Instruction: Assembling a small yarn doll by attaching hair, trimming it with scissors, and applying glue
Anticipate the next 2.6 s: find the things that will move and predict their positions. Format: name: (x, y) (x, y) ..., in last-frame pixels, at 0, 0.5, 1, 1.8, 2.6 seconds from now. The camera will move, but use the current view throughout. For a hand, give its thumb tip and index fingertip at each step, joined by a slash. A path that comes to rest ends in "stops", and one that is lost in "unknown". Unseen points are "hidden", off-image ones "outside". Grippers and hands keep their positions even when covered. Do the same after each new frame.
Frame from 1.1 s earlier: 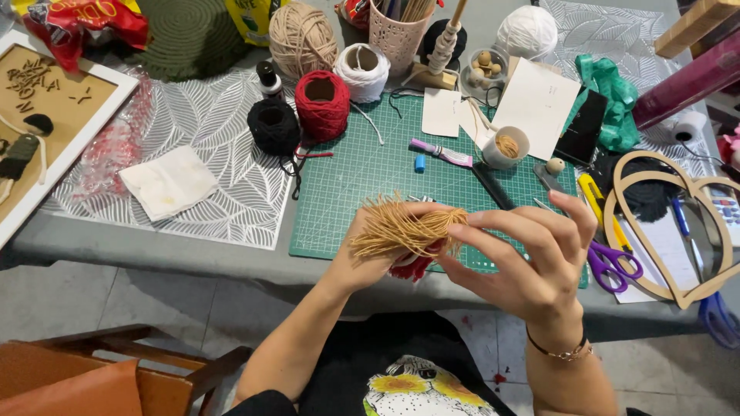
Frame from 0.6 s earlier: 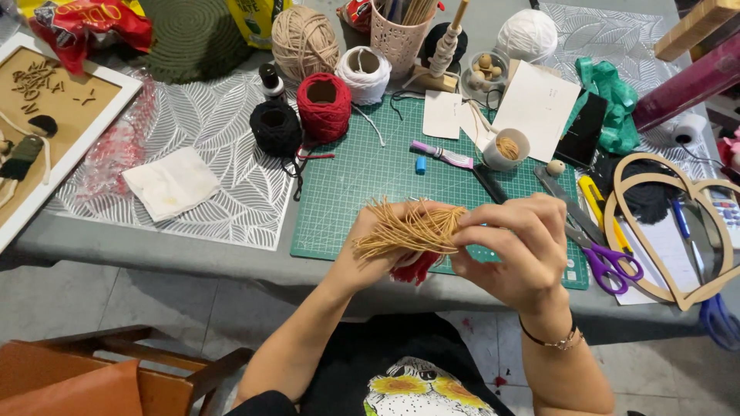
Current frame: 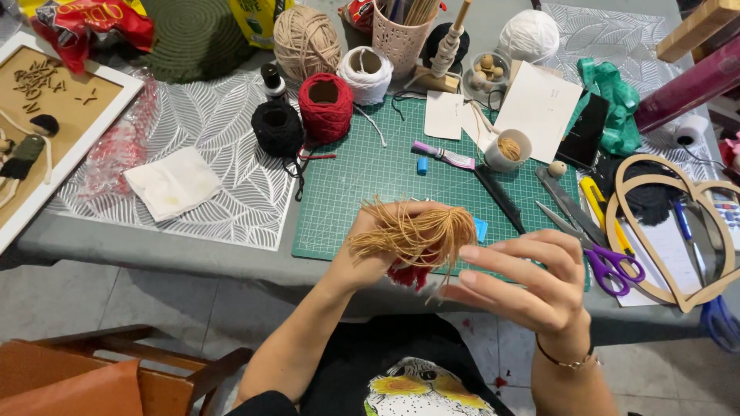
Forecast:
left hand: (441, 233)/(451, 204) (438, 229)/(457, 212) (449, 233)/(454, 198) (451, 235)/(458, 205) (441, 242)/(455, 219)
right hand: (451, 276)/(460, 275) (445, 298)/(436, 236) (437, 293)/(437, 253) (451, 239)/(454, 243) (469, 250)/(461, 235)

